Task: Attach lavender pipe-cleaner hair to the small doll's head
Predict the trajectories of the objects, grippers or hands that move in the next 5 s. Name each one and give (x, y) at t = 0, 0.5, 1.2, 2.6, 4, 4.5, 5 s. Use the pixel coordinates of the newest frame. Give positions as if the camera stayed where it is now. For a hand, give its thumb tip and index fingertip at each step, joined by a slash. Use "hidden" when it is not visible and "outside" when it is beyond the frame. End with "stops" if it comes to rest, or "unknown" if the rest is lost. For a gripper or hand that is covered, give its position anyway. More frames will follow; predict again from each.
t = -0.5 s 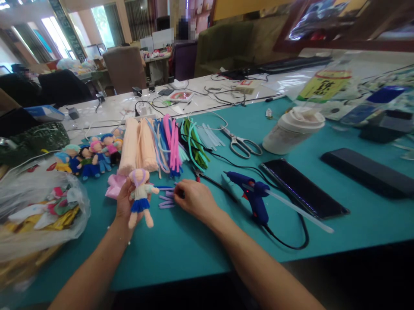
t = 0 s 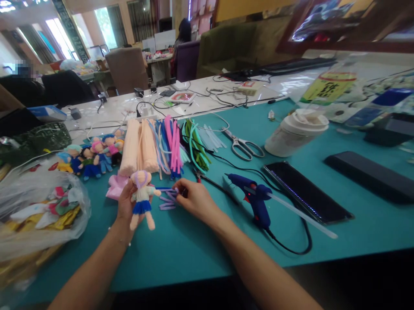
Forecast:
small pipe-cleaner doll with blue skirt and lavender hair: (142, 198) (158, 207) (187, 233) (189, 240) (186, 239) (186, 234) (186, 232)
short lavender pipe-cleaner piece: (171, 194) (173, 192) (227, 237) (212, 246) (220, 238) (209, 233) (207, 231)
left hand: (132, 176)/(136, 173) (144, 187)/(147, 178) (182, 238)/(182, 215) (186, 253)/(189, 226) (181, 247)/(187, 235) (180, 244)/(189, 243) (180, 242)/(191, 243)
right hand: (178, 195)/(172, 193) (177, 185)/(168, 181) (226, 231)/(214, 225) (211, 237)/(203, 241) (223, 242)/(209, 245) (202, 243)/(204, 257) (200, 243)/(201, 256)

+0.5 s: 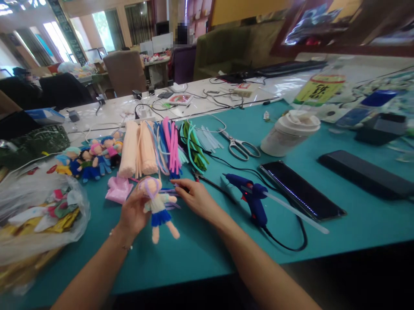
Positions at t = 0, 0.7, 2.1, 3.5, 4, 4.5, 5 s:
small pipe-cleaner doll with blue skirt and lavender hair: (157, 208) (186, 233) (188, 240) (185, 239) (185, 233) stops
short lavender pipe-cleaner piece: (172, 193) (217, 231) (202, 239) (211, 232) (202, 229) (201, 228) (200, 226)
left hand: (143, 189)/(146, 179) (181, 238)/(181, 215) (186, 253)/(188, 226) (180, 246)/(187, 234) (179, 243)/(189, 242) (180, 241)/(190, 243) (180, 239)/(189, 239)
right hand: (175, 186)/(167, 182) (224, 229)/(212, 224) (210, 236)/(201, 240) (221, 240)/(207, 243) (201, 243)/(203, 255) (199, 242)/(200, 255) (198, 238)/(200, 250)

